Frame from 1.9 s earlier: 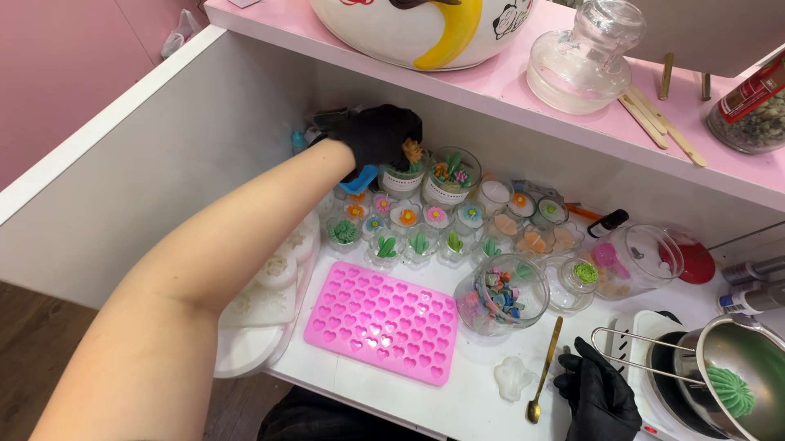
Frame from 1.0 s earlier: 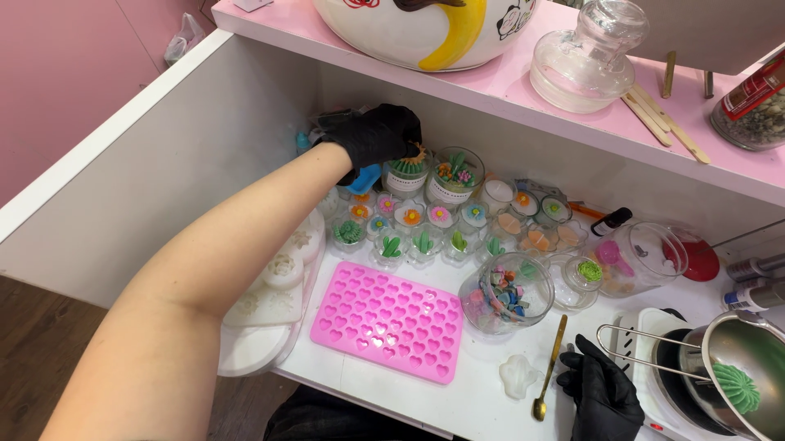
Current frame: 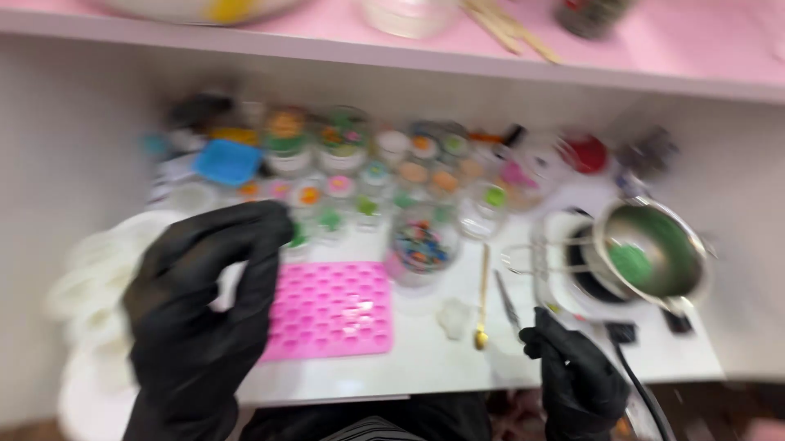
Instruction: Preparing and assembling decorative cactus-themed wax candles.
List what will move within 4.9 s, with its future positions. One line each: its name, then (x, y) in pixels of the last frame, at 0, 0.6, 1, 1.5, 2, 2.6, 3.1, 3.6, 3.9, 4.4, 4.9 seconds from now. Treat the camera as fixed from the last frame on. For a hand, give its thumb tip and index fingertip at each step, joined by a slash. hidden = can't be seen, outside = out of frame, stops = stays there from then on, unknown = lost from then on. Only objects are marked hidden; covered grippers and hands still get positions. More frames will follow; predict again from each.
long gold spoon: (483, 296) (483, 296) (483, 296) (501, 289) outside (750, 277) (724, 267) (742, 260) (741, 253) (734, 252) outside
green ribbed wax cactus: (629, 262) (629, 262) (629, 262) (629, 262) (629, 262) (628, 259) (612, 249) (631, 261) (631, 259) (622, 262) (623, 268)
left hand: (271, 238)/(267, 228) (471, 337)/(478, 319) (454, 356)/(463, 339) (433, 349)/(442, 335) (572, 284)/(584, 231) (562, 277)/(563, 235) (565, 282)/(570, 241) (558, 284)/(567, 241) (559, 283)/(566, 243) (559, 284)/(564, 245) (576, 264)/(584, 209)
right hand: (536, 346)/(540, 315) (638, 386)/(634, 370) (474, 310)/(488, 309) (501, 324)/(508, 320) outside (694, 279)/(717, 276) (661, 278)/(674, 271) (682, 282)/(692, 280) (673, 273)/(686, 271) (659, 276)/(662, 268) (739, 275)/(738, 275)

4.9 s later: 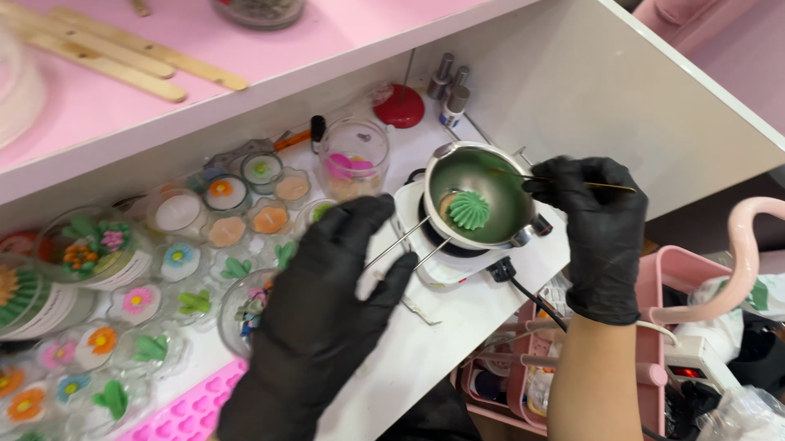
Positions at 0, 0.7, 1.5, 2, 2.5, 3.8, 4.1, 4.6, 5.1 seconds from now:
long gold spoon: (558, 183) (506, 229) stops
pink measuring scoop: (348, 163) (348, 163) (355, 172) (359, 177) (360, 144) (551, 214) (565, 228) (555, 229) (560, 239)
glass jar with orange wax pieces: (353, 159) (353, 159) (353, 159) (353, 159) (353, 159) (369, 144) (373, 139) (366, 143) (360, 155)
left hand: (409, 264)/(388, 206) (310, 187)/(308, 172) (360, 153)/(364, 146) (348, 147)/(362, 144) (347, 132)/(347, 115) (391, 178)/(351, 108) (382, 184)/(370, 83) (379, 174)/(375, 88) (364, 180)/(362, 102)
right hand: (552, 175)/(552, 173) (609, 194)/(611, 193) (611, 230)/(605, 233) (590, 224)/(582, 221) (587, 239)/(579, 233) (561, 199)/(548, 188) (585, 204)/(558, 201) (574, 208)/(547, 201) (573, 217)/(555, 211)

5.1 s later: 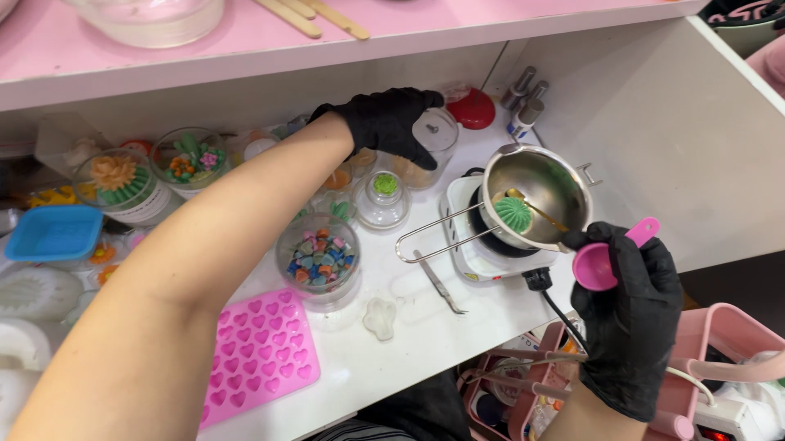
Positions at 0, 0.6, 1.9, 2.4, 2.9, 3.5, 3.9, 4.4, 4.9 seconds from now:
pink measuring scoop: (607, 260) (420, 287) (405, 265) stops
small lime-green wax succulent: (385, 184) (385, 184) (385, 184) (387, 185) (310, 234) (259, 231) (265, 236) hidden hidden
clear glass jar lid: (381, 203) (381, 203) (381, 203) (381, 203) (381, 203) (381, 203) (381, 203) (385, 197) (395, 182)
glass jar of multicoloured wax hearts: (319, 258) (319, 258) (338, 274) (326, 278) stops
left hand: (424, 168)/(439, 98) (327, 274)/(306, 224) (364, 314)/(326, 295) (357, 309)/(321, 278) (332, 261)/(290, 216) (263, 221)/(262, 209) (267, 223)/(273, 213) (268, 234)/(265, 218) (353, 195)/(346, 149)
right hand: (626, 242)/(608, 233) (416, 288)/(424, 275) (409, 237)/(420, 193) (393, 190)/(407, 164) (345, 243)/(341, 200) (387, 208)/(379, 190) (405, 204)/(401, 189) (384, 204)/(396, 157) (400, 205)/(402, 183)

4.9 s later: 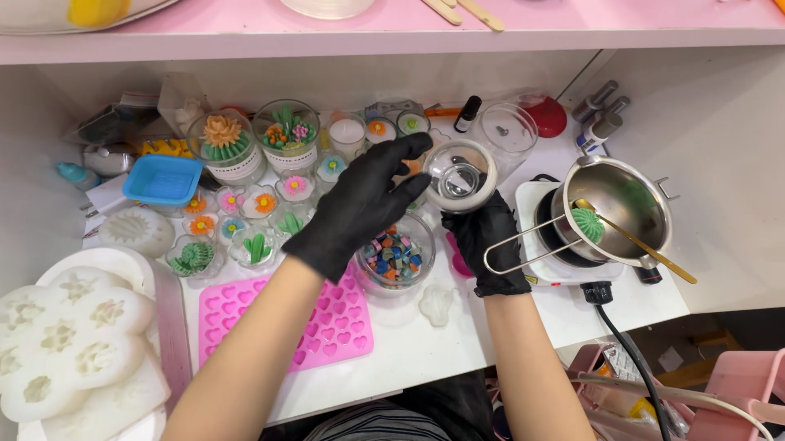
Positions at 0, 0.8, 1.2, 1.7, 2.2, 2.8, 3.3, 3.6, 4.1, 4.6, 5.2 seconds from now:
clear glass jar lid: (459, 175) (445, 185) (447, 188) (457, 184) stops
glass jar of multicoloured wax hearts: (395, 256) (395, 256) (395, 256) (395, 256) (399, 251) (359, 260) (364, 248) (362, 249) (357, 253) (363, 252) (364, 250)
left hand: (427, 180)/(425, 136) (446, 167)/(434, 154) (447, 169)/(434, 160) (429, 154)/(426, 154) (407, 302)/(370, 208) (283, 240)/(363, 201) (316, 234)/(354, 210) (314, 234)/(350, 205) (314, 238)/(350, 201) (322, 236)/(349, 202) (321, 234)/(348, 211)
right hand: (458, 198)/(460, 178) (470, 211)/(517, 158) (473, 207)/(505, 159) (470, 245)/(495, 203) (421, 287)/(429, 241) (378, 318)/(379, 277) (384, 243)/(371, 228) (379, 249)/(373, 235) (391, 263)/(375, 238) (387, 276)/(377, 261) (387, 277)/(366, 258)

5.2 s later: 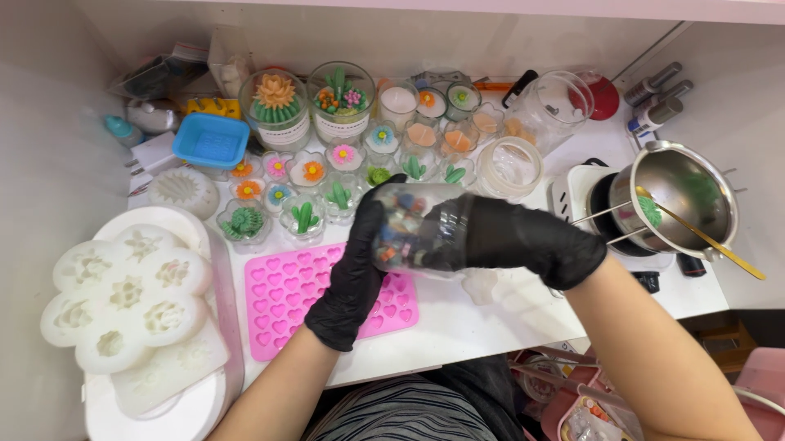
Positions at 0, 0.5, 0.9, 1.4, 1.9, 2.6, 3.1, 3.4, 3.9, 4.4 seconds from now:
glass jar of multicoloured wax hearts: (422, 228) (409, 216) (417, 213) (428, 219) (455, 241) (450, 245) (451, 178) (445, 137) (468, 158) (470, 159)
curved metal tweezers: (542, 267) (542, 267) (542, 267) (537, 268) (537, 275) (499, 274) (591, 139) (583, 123) (507, 157) (506, 157)
left hand: (374, 208)/(398, 187) (346, 199)/(385, 194) (349, 197)/(388, 195) (370, 191)/(417, 200) (403, 203)/(443, 220) (398, 211)/(437, 217) (383, 155)/(431, 157) (378, 112)/(433, 120) (399, 136)/(448, 136) (401, 143)/(448, 138)
right hand: (435, 257)/(414, 237) (539, 152)/(535, 127) (620, 308)/(612, 291) (543, 286)/(550, 270) (526, 283)/(525, 262) (483, 273)/(489, 257) (584, 134)/(610, 129) (586, 125)/(608, 112) (512, 163)/(518, 153) (516, 158)/(520, 148)

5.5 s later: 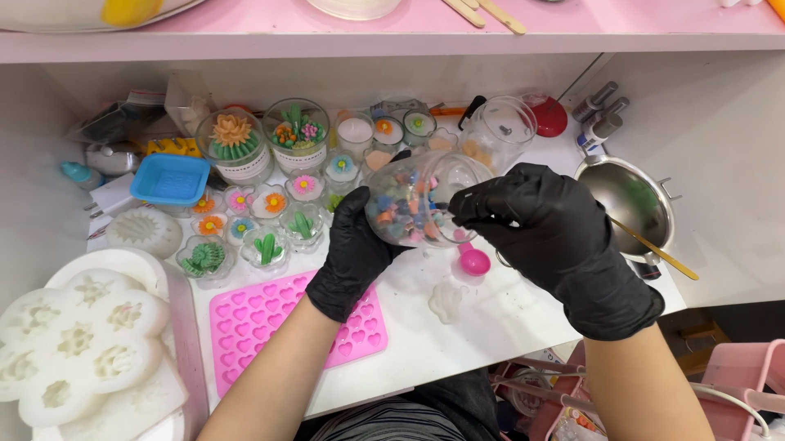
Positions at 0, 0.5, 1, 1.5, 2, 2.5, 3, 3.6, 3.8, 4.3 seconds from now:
glass jar of multicoloured wax hearts: (424, 200) (429, 218) (408, 188) (414, 187) (428, 198) (433, 208) (435, 206) (427, 206) (402, 186) (394, 185)
curved metal tweezers: (464, 212) (441, 204) (518, 148) (513, 162) (488, 189) (461, 203) (457, 201) (459, 196) (502, 163) (494, 166)
left hand: (360, 192)/(395, 181) (369, 196)/(398, 193) (346, 188)/(387, 169) (353, 188)/(393, 175) (370, 196)/(401, 174) (381, 204)/(404, 165) (379, 206)/(401, 171) (375, 207)/(395, 170) (353, 200)/(368, 163) (342, 198)/(354, 156)
right hand: (471, 221)/(459, 203) (474, 204)/(445, 193) (550, 142)/(556, 137) (538, 163)/(537, 150) (509, 200)/(508, 185) (475, 216)/(477, 198) (474, 212)/(474, 200) (477, 202)/(475, 192) (532, 176)/(530, 164) (531, 182)/(529, 167)

